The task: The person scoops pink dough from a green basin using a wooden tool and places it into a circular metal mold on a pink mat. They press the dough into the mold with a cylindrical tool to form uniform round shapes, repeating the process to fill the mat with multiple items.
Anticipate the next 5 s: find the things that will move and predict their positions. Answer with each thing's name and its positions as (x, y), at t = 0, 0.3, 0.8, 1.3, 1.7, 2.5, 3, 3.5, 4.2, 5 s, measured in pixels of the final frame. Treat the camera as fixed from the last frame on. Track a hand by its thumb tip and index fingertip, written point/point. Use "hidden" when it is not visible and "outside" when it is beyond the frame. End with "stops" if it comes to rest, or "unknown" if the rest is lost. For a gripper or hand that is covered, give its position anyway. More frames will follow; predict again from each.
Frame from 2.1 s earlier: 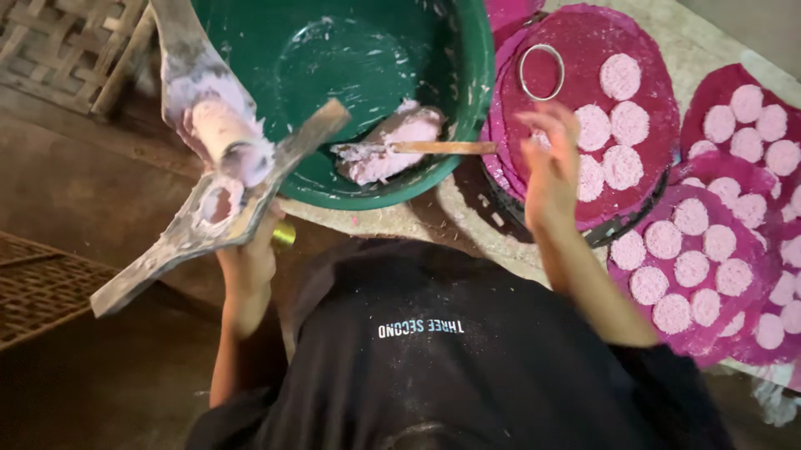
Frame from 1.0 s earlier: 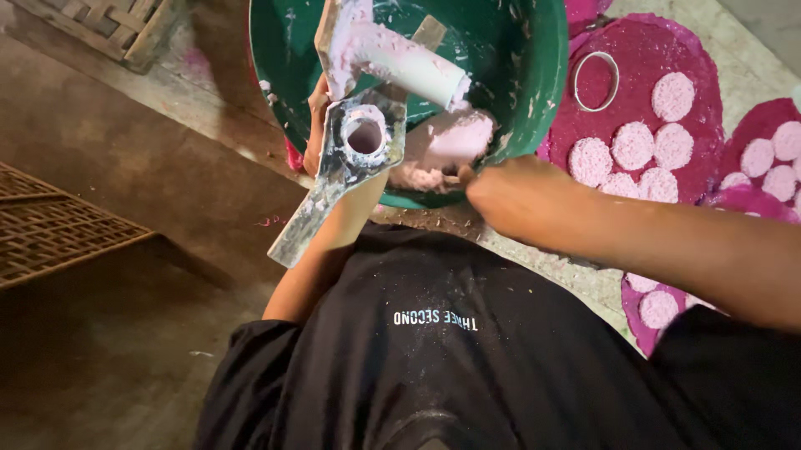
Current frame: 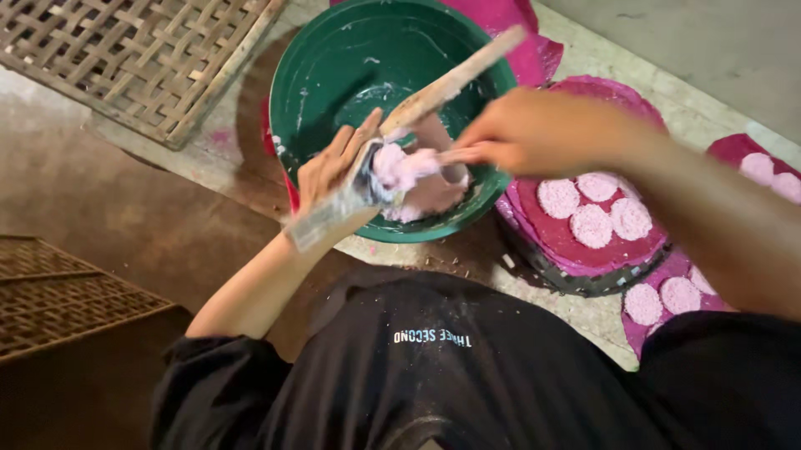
wooden dough press with brass barrel: (382, 162) (368, 180) (296, 111) (320, 122) (375, 168) (315, 124) (262, 80) (517, 234) (574, 276) (745, 273)
wooden spatula: (444, 157) (404, 196) (366, 172) (404, 155) (410, 190) (413, 141) (397, 187) (410, 188) (427, 189) (427, 189)
left hand: (391, 178)/(370, 114) (374, 192)/(379, 174) (336, 130)/(315, 91) (346, 127)/(307, 72) (394, 174)/(393, 135) (357, 133)/(311, 74) (299, 106)/(277, 78) (467, 271)/(488, 250) (542, 297)/(577, 264) (510, 156)/(506, 112)
right hand: (458, 165)/(442, 164) (444, 217)/(436, 200) (414, 207)/(392, 165) (454, 182)/(433, 160) (431, 203)/(432, 182) (470, 170)/(451, 133) (434, 217)/(411, 193) (646, 228)/(677, 140) (673, 385)/(592, 283) (697, 339)/(666, 287)

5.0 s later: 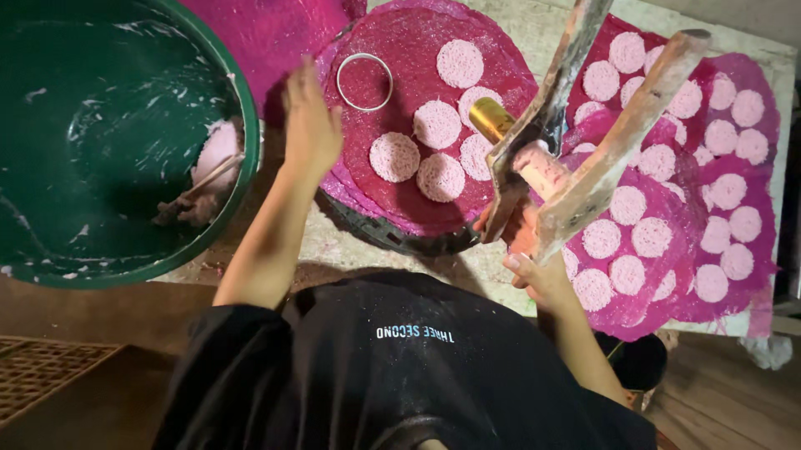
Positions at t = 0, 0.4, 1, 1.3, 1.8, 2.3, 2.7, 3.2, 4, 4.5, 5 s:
wooden dough press with brass barrel: (551, 169) (575, 174) (558, 173) (470, 161) (443, 124) (390, 119) (408, 111) (403, 121) (409, 104) (530, 94) (445, 85)
metal ring mold: (364, 81) (364, 81) (396, 143) (388, 144) (388, 144) (388, 144) (388, 144) (388, 144) (388, 144) (398, 127) (381, 47)
left hand: (330, 108)/(298, 61) (355, 185)/(316, 150) (390, 178)/(394, 171) (388, 131)/(397, 99) (357, 94)/(370, 58) (282, 58)/(307, 58) (317, 47)/(342, 54) (323, 51)/(340, 61) (320, 62)/(346, 57) (396, 176)/(387, 100) (360, 26)/(411, 15)
right hand: (509, 260)/(495, 205) (527, 265)/(540, 262) (510, 266)/(509, 210) (527, 243)/(466, 229) (528, 168)/(491, 205) (457, 161)/(456, 209) (466, 150)/(471, 188) (457, 158)/(455, 199) (465, 158)/(440, 155) (586, 178)/(521, 147) (507, 133)/(477, 182)

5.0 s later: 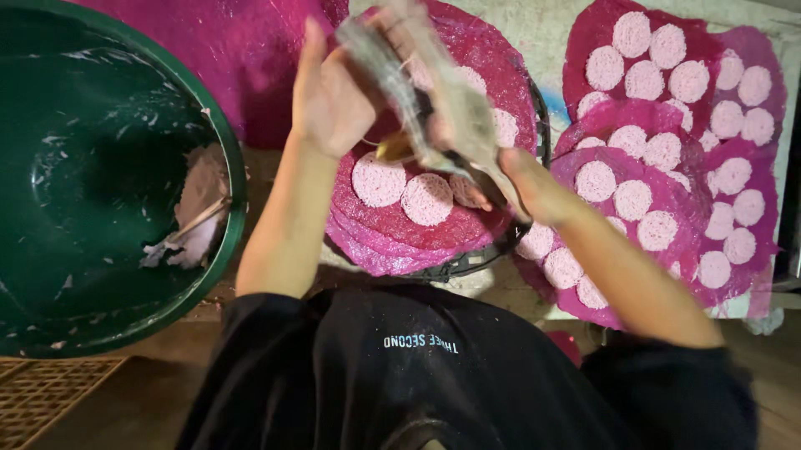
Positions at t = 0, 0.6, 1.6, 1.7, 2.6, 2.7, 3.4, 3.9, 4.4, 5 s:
wooden dough press with brass barrel: (438, 119) (374, 87) (382, 55) (386, 63) (549, 89) (565, 78) (222, 15) (204, 27) stops
metal ring mold: (386, 127) (386, 127) (386, 127) (386, 127) (375, 112) (350, 147) (273, 268) (278, 270) hidden hidden
dark pink round mat with dough rounds: (432, 131) (432, 131) (432, 131) (432, 131) (432, 131) (432, 131) (432, 131) (419, 142) (421, 137) (625, 83)
left hand: (337, 49)/(397, 23) (236, 2)/(280, 25) outside outside (395, 136)/(350, 55) (375, 167)/(315, 78) (312, 276)/(252, 230) (322, 169)/(303, 131) (326, 130)/(304, 105) (549, 29)/(539, 17)
right hand: (510, 154)/(478, 197) (416, 89)/(441, 135) (425, 59)/(445, 101) (423, 65)/(443, 102) (584, 157)/(519, 150) (577, 151)/(517, 150) (266, 70)/(264, 42) (515, 110)/(522, 101) (516, 105)/(522, 104) (766, 67)/(769, 66)

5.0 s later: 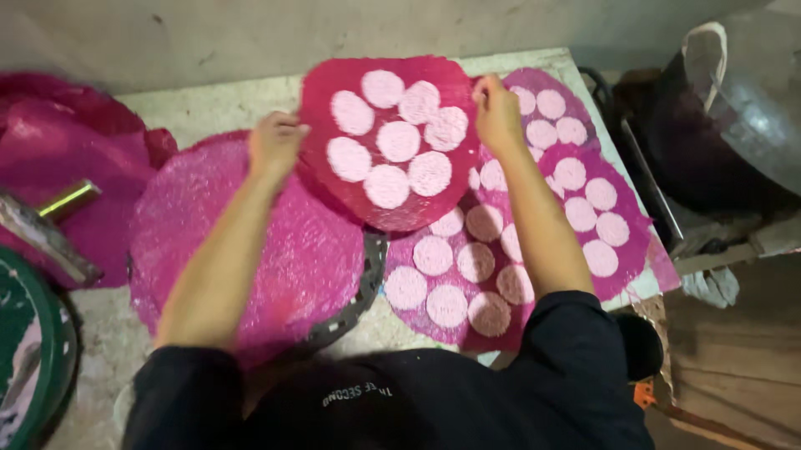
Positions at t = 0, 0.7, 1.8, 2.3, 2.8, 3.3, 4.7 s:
wooden dough press with brass barrel: (44, 228) (44, 228) (78, 196) (61, 266) outside outside outside
metal ring mold: hidden hidden (164, 382) (116, 355) stops
dark pink round mat with dough rounds: (392, 140) (378, 127) stops
left hand: (308, 126)/(299, 119) (183, 287)/(167, 275) (148, 386)/(147, 381) (80, 363)/outside outside outside outside
right hand: (481, 93)/(482, 91) (387, 126)/(385, 113) (89, 214)/(106, 213) (134, 311)/(138, 293) outside outside outside

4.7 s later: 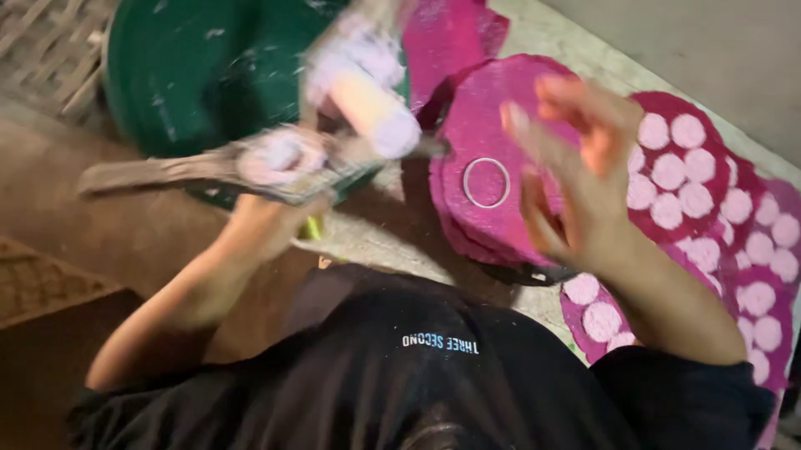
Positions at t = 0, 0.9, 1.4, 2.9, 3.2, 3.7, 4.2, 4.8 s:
wooden dough press with brass barrel: (300, 144) (86, 115) (89, 116) (114, 109) (190, 159) (253, 172) (262, 166) (244, 157)
wooden spatula: hidden (299, 181) (351, 132) (344, 182) (329, 157) (302, 189) (289, 184) (269, 171)
left hand: (326, 186)/(321, 159) (157, 121)/(147, 106) (168, 124)/(130, 91) (179, 111)/(132, 66) (246, 137)/(200, 74) (290, 179)/(282, 138) (290, 186)/(276, 116) (285, 166)/(268, 98)
right hand: (528, 172)/(499, 140) (326, 201)/(335, 180) (379, 152)/(391, 152) (395, 178)/(401, 176) (393, 175)/(370, 171) (355, 207)/(346, 192) (322, 201)/(320, 186) (286, 183)/(281, 168)

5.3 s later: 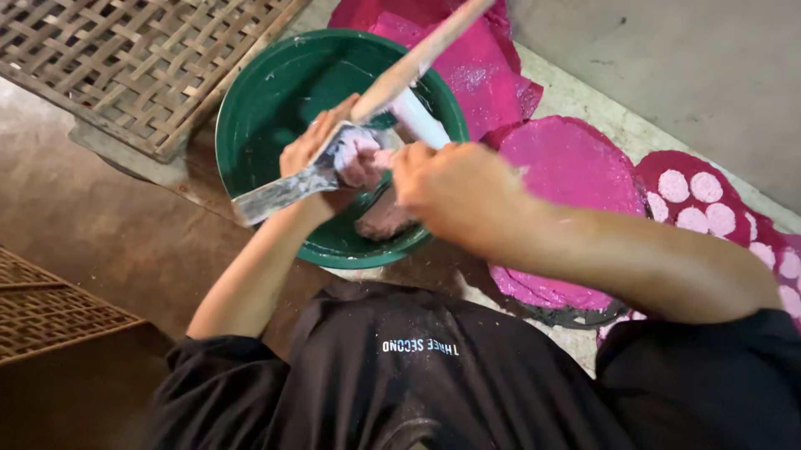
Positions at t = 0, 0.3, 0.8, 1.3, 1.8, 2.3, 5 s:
wooden dough press with brass barrel: (350, 144) (282, 128) (314, 120) (263, 77) (531, 254) (575, 302) (560, 207)
wooden spatula: (384, 159) (388, 133) (387, 116) (387, 191) (397, 224) stops
left hand: (376, 166)/(361, 107) (319, 133)/(280, 84) (338, 119)/(290, 83) (299, 97)/(279, 68) (503, 288)/(526, 246) (563, 333)/(575, 310) (488, 123)/(513, 140)
right hand: (413, 170)/(418, 161) (479, 170)/(447, 128) (426, 168)/(415, 138) (427, 219)/(404, 194) (677, 267)/(687, 180) (621, 367)/(640, 286) (600, 228)/(585, 261)

